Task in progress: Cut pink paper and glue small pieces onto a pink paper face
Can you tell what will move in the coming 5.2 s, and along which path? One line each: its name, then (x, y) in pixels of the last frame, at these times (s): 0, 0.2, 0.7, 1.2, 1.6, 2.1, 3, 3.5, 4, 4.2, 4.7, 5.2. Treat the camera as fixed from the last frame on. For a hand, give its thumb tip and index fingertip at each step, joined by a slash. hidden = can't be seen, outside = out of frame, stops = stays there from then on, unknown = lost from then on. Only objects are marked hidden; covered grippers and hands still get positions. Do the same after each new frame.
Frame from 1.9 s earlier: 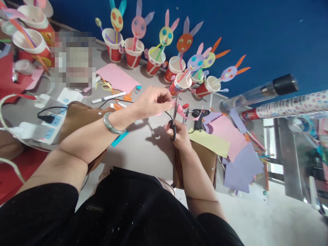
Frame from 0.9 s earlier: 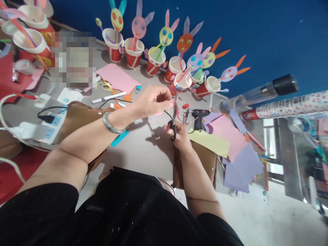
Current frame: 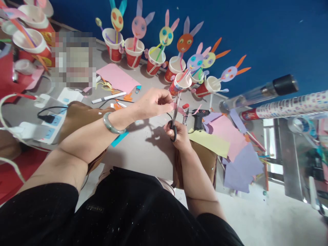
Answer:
black-handled scissors: (174, 119) (174, 120) (175, 119) (179, 118) (188, 120) (182, 120) (179, 121) (183, 115) (140, 116) stops
small pink paper piece: (177, 107) (176, 108) (176, 108) (175, 110) (168, 115) (168, 120) (167, 124) (178, 111) (171, 87) (168, 84) (167, 83) (161, 73)
left hand: (172, 108)/(168, 109) (170, 107)/(168, 109) (172, 108)/(169, 109) (168, 110)/(166, 110) (163, 113)/(161, 113) (154, 124)/(154, 125) (160, 127)/(159, 129) (174, 119)/(171, 122) (172, 94)/(169, 101) (169, 88)/(167, 96) (168, 85)/(165, 92) (165, 76)/(160, 84)
right hand: (165, 131)/(167, 132) (165, 131)/(167, 132) (165, 131)/(167, 132) (167, 130)/(169, 131) (172, 125)/(174, 126) (165, 122)/(174, 127) (162, 126)/(172, 130) (169, 118)/(174, 122) (194, 107)/(191, 108) (196, 100)/(194, 101) (192, 92)/(190, 93) (191, 105)/(190, 105)

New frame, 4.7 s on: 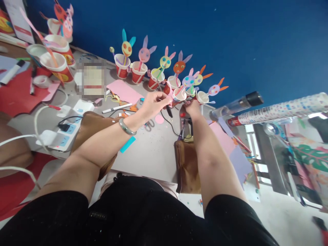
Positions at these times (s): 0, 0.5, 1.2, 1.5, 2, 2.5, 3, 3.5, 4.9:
black-handled scissors: (148, 124) (148, 124) (148, 124) (148, 124) (148, 125) (173, 123) (177, 126) (193, 120) (184, 124)
small pink paper piece: (170, 97) (166, 89) (164, 88) (166, 89) (168, 92) (179, 112) (183, 115) (182, 113) (178, 117)
left hand: (171, 98)/(169, 104) (168, 91)/(165, 98) (168, 89)/(164, 97) (167, 91)/(165, 98) (169, 95)/(167, 100) (179, 117)/(175, 121) (185, 124)/(180, 128) (184, 119)/(180, 121) (180, 124)/(175, 125)
right hand: (186, 103)/(185, 105) (186, 114)/(186, 114) (141, 131)/(140, 129) (135, 147)/(136, 132) (149, 135)/(148, 126) (171, 125)/(170, 119) (172, 126)/(176, 129) (181, 122)/(178, 119) (175, 125)/(177, 130)

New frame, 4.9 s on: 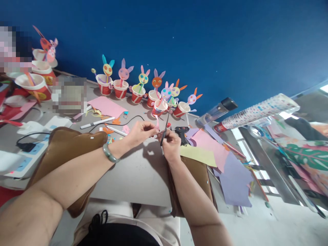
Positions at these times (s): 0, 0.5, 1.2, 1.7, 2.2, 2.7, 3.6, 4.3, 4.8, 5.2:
black-handled scissors: (165, 131) (168, 131) (168, 129) (168, 129) (165, 131) (165, 129) (152, 133) stops
small pink paper piece: (157, 125) (159, 125) (156, 128) (157, 127) (155, 129) (149, 119) stops
left hand: (161, 131)/(156, 134) (160, 130)/(158, 133) (160, 132)/(156, 131) (164, 126)/(157, 131) (158, 132)/(152, 132) (154, 123)/(146, 124) (152, 122)/(145, 125) stops
right hand: (157, 134)/(161, 140) (158, 130)/(162, 136) (158, 131)/(161, 135) (158, 130)/(161, 135) (157, 130)/(160, 135) (153, 133)/(158, 136) (146, 145)/(146, 145) stops

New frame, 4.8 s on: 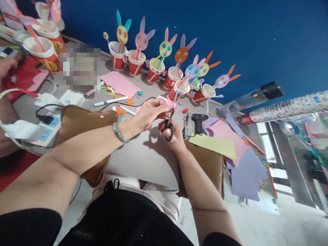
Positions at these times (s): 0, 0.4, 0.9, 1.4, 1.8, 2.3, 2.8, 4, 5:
small pink paper piece: (168, 103) (168, 102) (168, 102) (165, 102) (165, 100) (162, 96) (161, 94) (164, 102) (164, 102)
left hand: (176, 105)/(163, 110) (174, 106)/(163, 110) (175, 107)/(163, 110) (171, 106)/(163, 109) (170, 103)/(162, 106) (169, 99)/(158, 103) (165, 93)/(157, 100) (172, 105)/(162, 110) (171, 105)/(162, 110)
right hand: (164, 130)/(162, 131) (163, 130)/(162, 131) (164, 130)/(162, 131) (167, 127)/(161, 131) (169, 128)/(162, 128) (157, 128)/(157, 130) (158, 126)/(158, 129) (161, 127)/(159, 129) (162, 127)/(160, 129)

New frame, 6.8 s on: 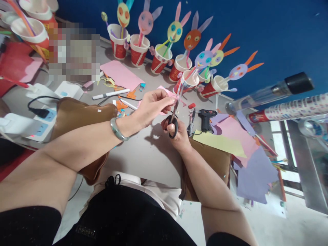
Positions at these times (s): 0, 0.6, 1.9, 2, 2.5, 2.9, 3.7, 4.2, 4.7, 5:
small pink paper piece: (170, 94) (170, 93) (171, 92) (172, 92) (173, 91) (173, 92) (175, 91) stops
left hand: (179, 97)/(167, 104) (176, 99)/(167, 103) (175, 98)/(167, 103) (176, 98)/(167, 102) (175, 97)/(168, 101) (175, 99)/(169, 103) (176, 97)/(169, 102) (173, 100)/(169, 103) stops

